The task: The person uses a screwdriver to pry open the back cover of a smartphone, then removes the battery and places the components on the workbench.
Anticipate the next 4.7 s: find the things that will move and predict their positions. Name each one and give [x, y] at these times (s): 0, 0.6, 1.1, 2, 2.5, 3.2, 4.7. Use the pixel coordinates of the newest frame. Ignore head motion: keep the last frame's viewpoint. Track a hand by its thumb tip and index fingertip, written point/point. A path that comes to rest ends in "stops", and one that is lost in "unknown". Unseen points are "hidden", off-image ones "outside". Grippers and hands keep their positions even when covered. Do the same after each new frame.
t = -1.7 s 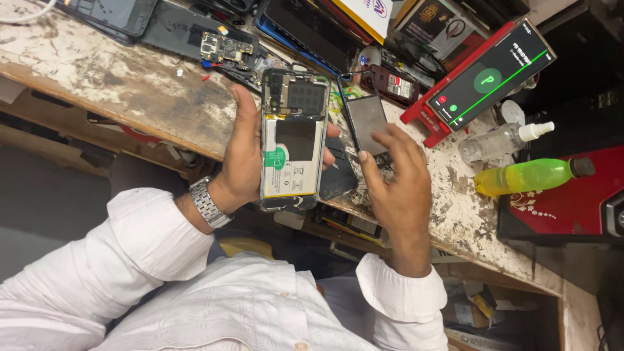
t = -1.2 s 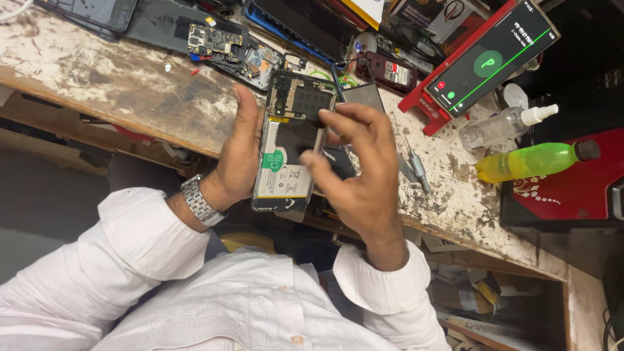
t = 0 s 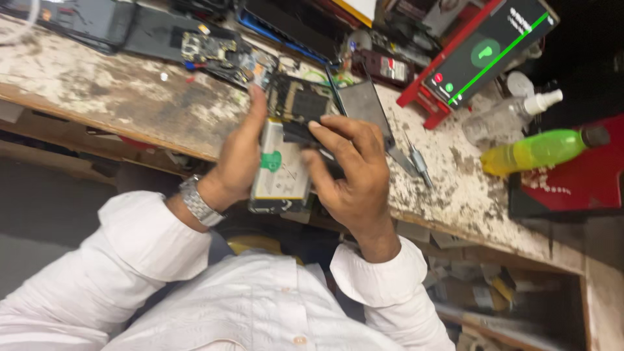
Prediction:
opened smartphone chassis: [290, 144] [284, 144] [292, 146] [296, 150] [295, 151] [296, 150] [265, 146]
small silver screwdriver: [419, 163] [425, 169] [387, 139] [321, 121] [329, 116] [328, 122] [434, 167]
black motherboard cover with flap: [300, 99] [296, 104] [304, 104] [301, 104] [302, 101] [302, 103] [283, 105]
silver battery with green tab: [283, 163] [282, 164] [287, 163] [290, 168] [290, 167] [291, 167] [264, 164]
left hand: [249, 89]/[303, 99] [289, 139]/[311, 127] [266, 87]/[321, 72] [280, 93]/[328, 84] [279, 93]/[328, 83] [281, 93]/[327, 82] [228, 86]/[297, 103]
right hand: [310, 153]/[315, 134] [418, 167]/[429, 161] [396, 148]/[402, 139] [332, 124]/[338, 113] [325, 128]/[347, 76] [334, 132]/[337, 116] [433, 171]/[440, 162]

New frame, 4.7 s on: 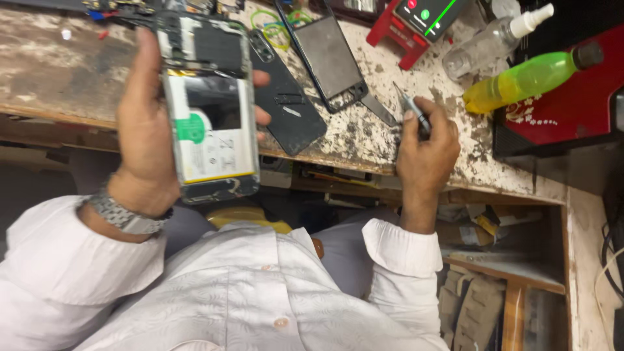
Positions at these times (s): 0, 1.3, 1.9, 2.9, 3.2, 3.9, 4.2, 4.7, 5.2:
opened smartphone chassis: [209, 107] [261, 152] [255, 143] [256, 105] [253, 102] [237, 103] [238, 107] [239, 106] [255, 114]
small silver screwdriver: [413, 110] hidden [396, 114] stops
black motherboard cover with flap: [202, 47] [349, 37] [321, 83] stops
silver battery with green tab: [211, 129] [251, 170] [242, 160] [242, 117] [239, 123] [272, 136] [299, 124] [386, 141] hidden
left hand: [137, 32]/[239, 48] [234, 83]/[304, 113] [218, 70]/[294, 101] [195, 46]/[279, 54] [194, 64]/[281, 59] [166, 43]/[262, 52] [175, 39]/[268, 53] [152, 35]/[265, 35] [171, 48]/[276, 47]
right hand: [412, 114]/[419, 104] [371, 33]/[369, 33] [305, 115]/[308, 103] [240, 160]/[247, 142] [235, 155]/[253, 143] [302, 145]/[309, 163] [330, 125]/[355, 105] [399, 135]/[409, 126] [301, 140]/[305, 121]

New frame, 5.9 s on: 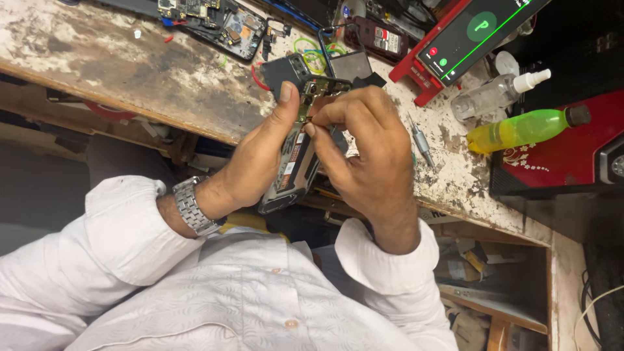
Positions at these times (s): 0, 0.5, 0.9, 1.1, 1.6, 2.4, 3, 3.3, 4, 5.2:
opened smartphone chassis: [300, 146] [303, 144] [294, 99] [298, 97] [310, 93] [324, 70] [319, 56] [355, 45] [249, 59] [176, 81]
green-backed display panel: hidden hidden hidden hidden [295, 91] [290, 74] [213, 80] [118, 93] [111, 38] [111, 38]
left hand: [279, 103]/[312, 94] [284, 84]/[334, 101] [239, 22]/[314, 36] [243, 24]/[312, 33] [274, 36]/[318, 42] [294, 127]/[309, 47] [208, 106]/[221, 50] [106, 90]/[90, 55] [216, 102]/[226, 53] [202, 72]/[227, 41]
right hand: [313, 126]/[325, 120] [311, 128]/[323, 111] [285, 190]/[315, 156] [277, 182]/[301, 149] [311, 175]/[319, 147] [333, 157]/[339, 131] [360, 117]/[346, 99] [385, 116]/[372, 94] [323, 117]/[295, 100] outside

